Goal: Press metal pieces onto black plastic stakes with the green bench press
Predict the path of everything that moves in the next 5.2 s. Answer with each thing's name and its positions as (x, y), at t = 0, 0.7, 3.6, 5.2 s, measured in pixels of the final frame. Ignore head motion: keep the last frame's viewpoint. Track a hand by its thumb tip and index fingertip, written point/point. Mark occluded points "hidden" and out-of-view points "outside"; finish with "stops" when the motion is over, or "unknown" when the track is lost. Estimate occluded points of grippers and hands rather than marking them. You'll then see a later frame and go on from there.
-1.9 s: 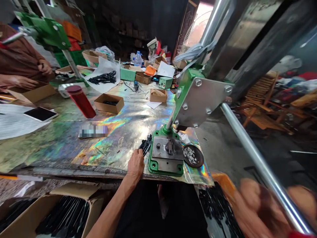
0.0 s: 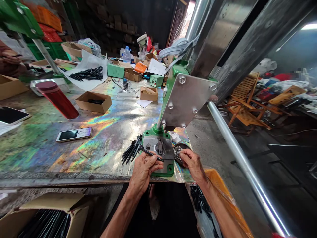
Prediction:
black plastic stake: (152, 154) (153, 156) (159, 139) (161, 140)
left hand: (159, 155)/(155, 154) (160, 157)/(155, 155) (158, 145)/(164, 143) (158, 146)/(161, 144)
right hand: (181, 153)/(180, 156) (170, 160)/(168, 164) unknown

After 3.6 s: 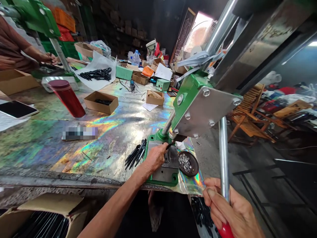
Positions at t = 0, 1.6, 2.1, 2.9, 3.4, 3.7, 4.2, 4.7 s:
black plastic stake: (167, 147) (169, 146) (138, 144) hidden hidden hidden hidden (119, 157)
black plastic stake: hidden hidden hidden hidden (133, 153) (131, 152) (132, 154) (158, 167)
left hand: (163, 152)/(170, 150) (164, 153)/(166, 150) (136, 151)/(136, 149) (131, 155)/(132, 152) (132, 157)/(130, 157) (131, 155)/(129, 159) (138, 154)/(133, 158) (168, 170)/(163, 169)

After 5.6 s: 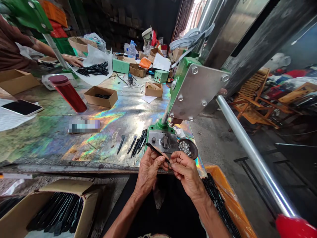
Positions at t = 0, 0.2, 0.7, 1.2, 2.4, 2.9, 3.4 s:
steel press lever with red grip: (254, 156) (254, 156) (254, 156) (254, 156) (254, 156) (236, 151) (220, 146)
black plastic stake: (158, 153) (157, 153) (157, 150) (159, 138) (160, 131) (164, 134) (168, 133)
small silver metal piece: (170, 162) (168, 164) (169, 156) (166, 145) hidden hidden hidden
left hand: (167, 156)/(162, 152) (164, 154)/(162, 153) (164, 152)/(163, 151) (163, 139)/(162, 139) (163, 135)/(163, 135) (163, 137)/(165, 138) (164, 139)/(167, 136)
right hand: (172, 164)/(172, 159) (171, 163)/(171, 157) (169, 156)/(172, 156) (169, 148)/(170, 145) (263, 177)/(253, 170) unknown

